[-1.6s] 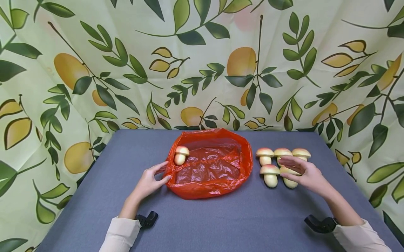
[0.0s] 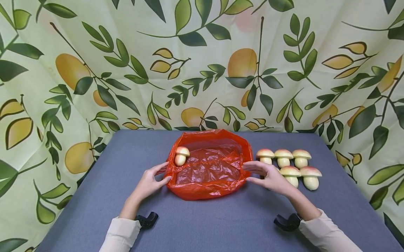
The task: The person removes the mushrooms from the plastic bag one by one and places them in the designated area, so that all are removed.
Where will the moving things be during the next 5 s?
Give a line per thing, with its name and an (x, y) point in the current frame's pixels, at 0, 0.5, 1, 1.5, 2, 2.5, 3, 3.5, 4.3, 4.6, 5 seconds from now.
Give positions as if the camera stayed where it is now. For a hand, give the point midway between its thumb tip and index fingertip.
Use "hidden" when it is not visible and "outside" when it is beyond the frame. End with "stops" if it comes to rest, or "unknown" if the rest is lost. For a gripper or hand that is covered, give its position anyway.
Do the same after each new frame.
right hand: (248, 174) (236, 176) (223, 177) (214, 175) (203, 174) (196, 173) (190, 169) (185, 164) (182, 161) (182, 161) (185, 161)

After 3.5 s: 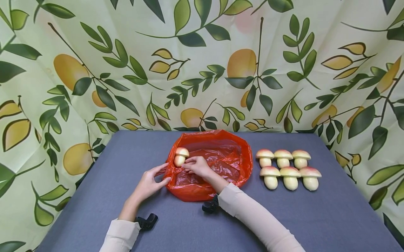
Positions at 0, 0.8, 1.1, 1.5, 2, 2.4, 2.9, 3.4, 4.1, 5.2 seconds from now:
cream mushroom with reddish cap: (181, 156) (181, 155) (181, 156) (180, 156) (180, 156) (181, 155) (185, 154) (189, 155) (194, 157) (206, 160)
right hand: (184, 165) (182, 161) (181, 162) (185, 161) (179, 163) (181, 161) (185, 159) (189, 160) (194, 162) (207, 166)

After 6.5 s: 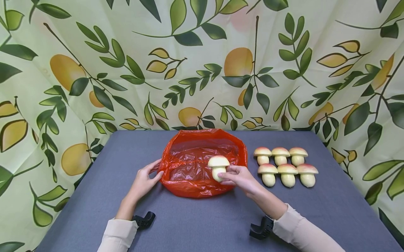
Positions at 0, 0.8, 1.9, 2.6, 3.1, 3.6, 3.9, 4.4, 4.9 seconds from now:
cream mushroom with reddish cap: (219, 167) (229, 171) (243, 178) (252, 181) (259, 184) (263, 187) (266, 190) (270, 191) (273, 195)
right hand: (221, 174) (232, 178) (245, 186) (254, 190) (264, 194) (268, 197) (270, 199) (274, 201) (278, 205)

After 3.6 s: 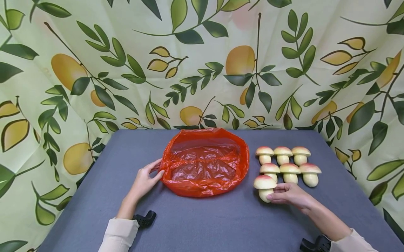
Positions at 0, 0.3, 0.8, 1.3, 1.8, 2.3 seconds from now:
cream mushroom with reddish cap: (265, 187) (268, 190) (272, 191) (275, 195) stops
right hand: (270, 197) (272, 199) (276, 202) (281, 205) (283, 207) (284, 207)

